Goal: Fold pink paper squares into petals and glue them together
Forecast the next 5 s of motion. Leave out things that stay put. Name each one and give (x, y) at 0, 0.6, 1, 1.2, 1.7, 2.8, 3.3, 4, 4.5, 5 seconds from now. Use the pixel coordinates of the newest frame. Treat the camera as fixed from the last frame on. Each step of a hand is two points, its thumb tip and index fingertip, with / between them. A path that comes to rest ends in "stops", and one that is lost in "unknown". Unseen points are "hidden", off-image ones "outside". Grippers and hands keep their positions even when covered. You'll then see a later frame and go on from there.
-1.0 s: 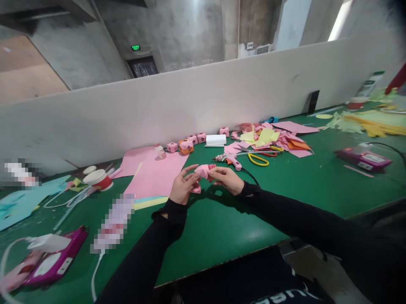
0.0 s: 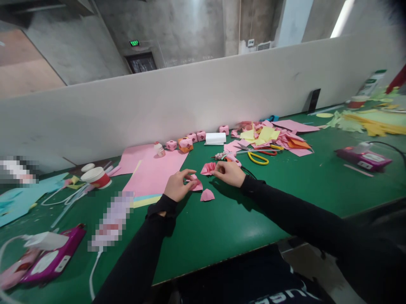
folded pink paper petal: (195, 183) (193, 174) (195, 175) (194, 175) (193, 175) (199, 180) (200, 177) (196, 173) (198, 171) (196, 175)
left hand: (195, 182)/(197, 173) (193, 175)/(188, 163) (194, 177)/(191, 164) (192, 176)/(189, 165) (191, 175)/(187, 166) (197, 179)/(196, 168) (196, 176)/(196, 163) (197, 176)/(194, 166) (194, 169)/(195, 162) (195, 169)/(193, 164)
right hand: (211, 173)/(216, 175) (211, 173)/(205, 163) (210, 171)/(208, 168) (210, 171)/(209, 168) (204, 183)/(202, 169) (205, 177)/(204, 176) (203, 175)/(203, 175) (203, 179)/(201, 171) (206, 174)/(200, 167) (205, 180)/(197, 174)

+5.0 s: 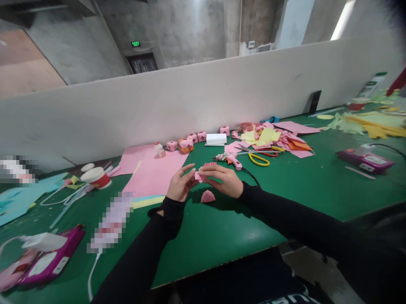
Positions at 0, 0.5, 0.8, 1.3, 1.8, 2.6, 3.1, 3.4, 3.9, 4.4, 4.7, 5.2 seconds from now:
left hand: (196, 170)/(194, 165) (194, 169)/(195, 167) (199, 172)/(196, 166) (201, 175)/(199, 168) (205, 177)/(201, 168) (202, 174)/(199, 168) (197, 171)/(193, 166) (195, 170)/(189, 165) (197, 171)/(189, 166) stops
right hand: (206, 181)/(198, 175) (208, 181)/(196, 176) (211, 177)/(197, 175) (206, 176)/(202, 174) (203, 183)/(199, 174) (205, 171)/(205, 176) (206, 170)/(206, 174) (207, 169)/(202, 174) (208, 168)/(201, 173) (205, 173)/(204, 176) (205, 174)/(206, 178) (205, 175)/(206, 179)

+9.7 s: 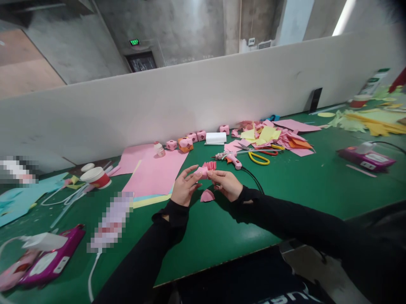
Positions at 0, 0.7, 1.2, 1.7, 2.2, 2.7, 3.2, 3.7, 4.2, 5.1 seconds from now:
right hand: (206, 173)/(205, 175) (208, 170)/(203, 177) (205, 174)/(203, 178) (204, 176)/(204, 180) (206, 173)/(206, 177) (205, 177)/(205, 179) (207, 174)/(204, 170) (209, 173)/(202, 167) (209, 170)/(203, 169) (208, 171)/(210, 174)

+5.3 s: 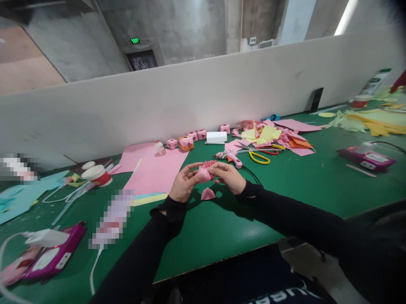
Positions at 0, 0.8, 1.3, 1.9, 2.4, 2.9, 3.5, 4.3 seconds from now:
right hand: (208, 170)/(210, 172) (209, 168)/(209, 171) (211, 168)/(206, 165) (208, 174)/(204, 166) (209, 169)/(205, 171) (207, 174)/(208, 175) (208, 170)/(211, 176) (207, 179)/(207, 177)

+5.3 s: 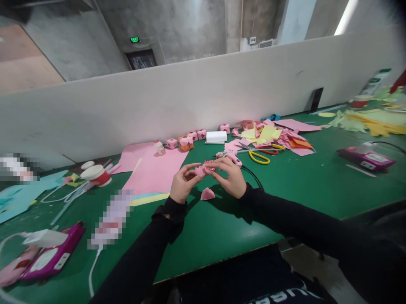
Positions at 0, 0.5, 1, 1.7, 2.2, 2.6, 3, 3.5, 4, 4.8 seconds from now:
left hand: (205, 175)/(200, 165) (205, 175)/(197, 160) (209, 178)/(203, 164) (207, 178)/(201, 159) (209, 180)/(204, 160) (208, 179)/(202, 159) (205, 176)/(197, 156) (203, 175)/(189, 154) (205, 177)/(191, 155) (203, 176)/(199, 166)
right hand: (208, 172)/(205, 168) (206, 173)/(201, 169) (206, 172)/(207, 174) (206, 172)/(208, 175) (206, 175)/(208, 177) (206, 174)/(207, 174) (207, 173)/(203, 173) (206, 178)/(203, 175) (206, 176)/(204, 178) (208, 168)/(208, 174)

